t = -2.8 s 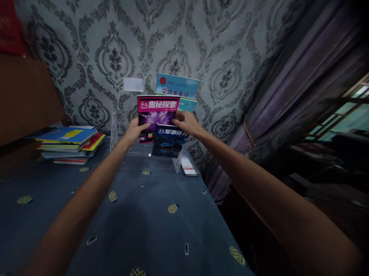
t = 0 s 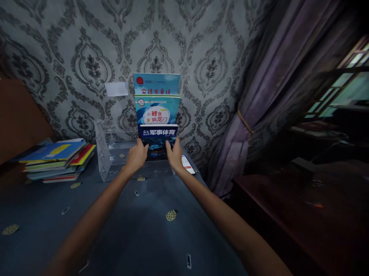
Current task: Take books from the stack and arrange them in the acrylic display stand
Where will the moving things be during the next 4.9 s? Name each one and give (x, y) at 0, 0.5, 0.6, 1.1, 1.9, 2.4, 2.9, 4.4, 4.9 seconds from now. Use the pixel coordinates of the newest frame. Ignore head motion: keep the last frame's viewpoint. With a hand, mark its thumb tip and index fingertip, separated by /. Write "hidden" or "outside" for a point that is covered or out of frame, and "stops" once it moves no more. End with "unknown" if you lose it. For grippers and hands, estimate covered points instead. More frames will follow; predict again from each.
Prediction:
left hand: (147, 145)/(143, 143) (147, 144)/(144, 142) (147, 144)/(144, 142) (147, 143)/(143, 141) (148, 144)/(144, 141) (147, 144)/(145, 143) (148, 146)/(144, 143) (147, 140)/(148, 128) (145, 144)/(146, 144)
right hand: (167, 141)/(169, 138) (167, 145)/(170, 137) (167, 145)/(170, 136) (171, 145)/(171, 138) (178, 146)/(174, 140) (176, 144)/(174, 140) (175, 144)/(174, 143) (176, 120)/(174, 128) (176, 120)/(172, 127)

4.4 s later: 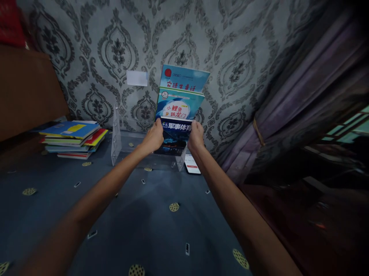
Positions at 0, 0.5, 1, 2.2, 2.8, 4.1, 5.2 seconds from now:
left hand: (162, 131)/(165, 119) (159, 134)/(159, 135) (159, 135)/(159, 135) (155, 138)/(159, 136) (159, 141)/(161, 135) (106, 157)/(109, 152) (85, 139)/(78, 130)
right hand: (195, 116)/(190, 124) (195, 116)/(188, 122) (192, 124)/(189, 133) (189, 132)/(188, 133) (189, 137)/(188, 136) (148, 178)/(157, 187) (147, 176)/(155, 186)

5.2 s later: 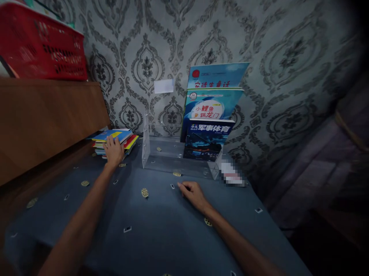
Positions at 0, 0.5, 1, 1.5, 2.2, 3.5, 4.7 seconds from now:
blue book with yellow heart: (112, 136) (112, 138) (112, 142) (112, 153) (111, 176) (161, 208) (155, 214)
left hand: (122, 145)/(116, 138) (120, 146)/(116, 141) (112, 157)/(112, 149) (110, 173)/(112, 162) (108, 192)/(112, 183) (147, 199)/(146, 189) (178, 268)/(190, 223)
right hand: (177, 183)/(185, 195) (177, 183)/(184, 195) (176, 183)/(183, 196) (176, 183)/(184, 196) (175, 184)/(183, 197) (173, 191)/(170, 189) (175, 189)/(180, 199)

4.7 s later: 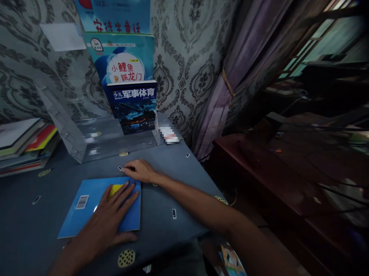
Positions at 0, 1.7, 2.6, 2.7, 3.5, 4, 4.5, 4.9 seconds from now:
blue book with yellow heart: (104, 205) (101, 195) (106, 200) (106, 199) (105, 200) (105, 203) stops
left hand: (136, 234)/(139, 193) (80, 170)/(87, 172) (88, 180)/(93, 172) (88, 180)/(93, 172) (89, 181)/(93, 172) (89, 182)/(94, 174) stops
right hand: (121, 170)/(128, 176) (116, 171)/(114, 170) (117, 173)/(113, 170) (111, 179)/(106, 174) (126, 220)/(114, 187) (124, 218)/(116, 188) stops

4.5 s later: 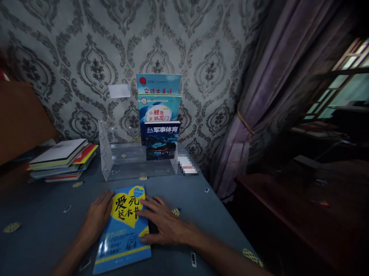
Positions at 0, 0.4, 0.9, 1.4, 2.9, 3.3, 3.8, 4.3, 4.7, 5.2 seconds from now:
blue book with yellow heart: (125, 226) (125, 226) (125, 226) (125, 226) (116, 216) (119, 215) (119, 216) (117, 215) (120, 215) (115, 214)
left hand: (111, 200)/(116, 194) (111, 200)/(116, 194) (112, 200)/(116, 194) (112, 199)/(115, 192) (137, 209)/(137, 194) (137, 206)/(137, 191) (138, 207)/(137, 192) (138, 209)/(137, 194) (122, 232)/(126, 210) (107, 265)/(118, 223)
right hand: (140, 247)/(135, 214) (140, 246)/(136, 213) (140, 246)/(136, 214) (139, 241)/(135, 214) (151, 196)/(142, 185) (152, 197)/(143, 184) (152, 196)/(145, 182) (150, 197)/(141, 189) (150, 199)/(140, 193) (147, 196)/(138, 190)

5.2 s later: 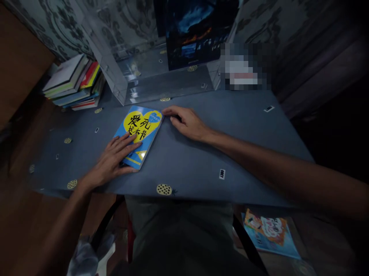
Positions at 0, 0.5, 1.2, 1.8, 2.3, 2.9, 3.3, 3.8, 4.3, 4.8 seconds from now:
blue book with yellow heart: (135, 136) (137, 129) (139, 128) (139, 128) (139, 128) (138, 128) (138, 128) (136, 131) stops
left hand: (138, 170)/(142, 143) (148, 159)/(149, 139) (146, 156)/(150, 139) (148, 159)/(150, 140) (144, 155)/(150, 139) (145, 155)/(150, 140) (147, 157)/(150, 141) (142, 153)/(148, 141) (143, 154)/(149, 142) (122, 123)/(125, 116)
right hand: (171, 119)/(158, 113) (155, 136)/(144, 134) (155, 144)/(147, 146) (156, 146)/(149, 149) (156, 142)/(149, 147) (156, 145)/(149, 148) (155, 153)/(150, 156) (156, 127)/(149, 126) (158, 112)/(155, 107) (156, 114)/(156, 110)

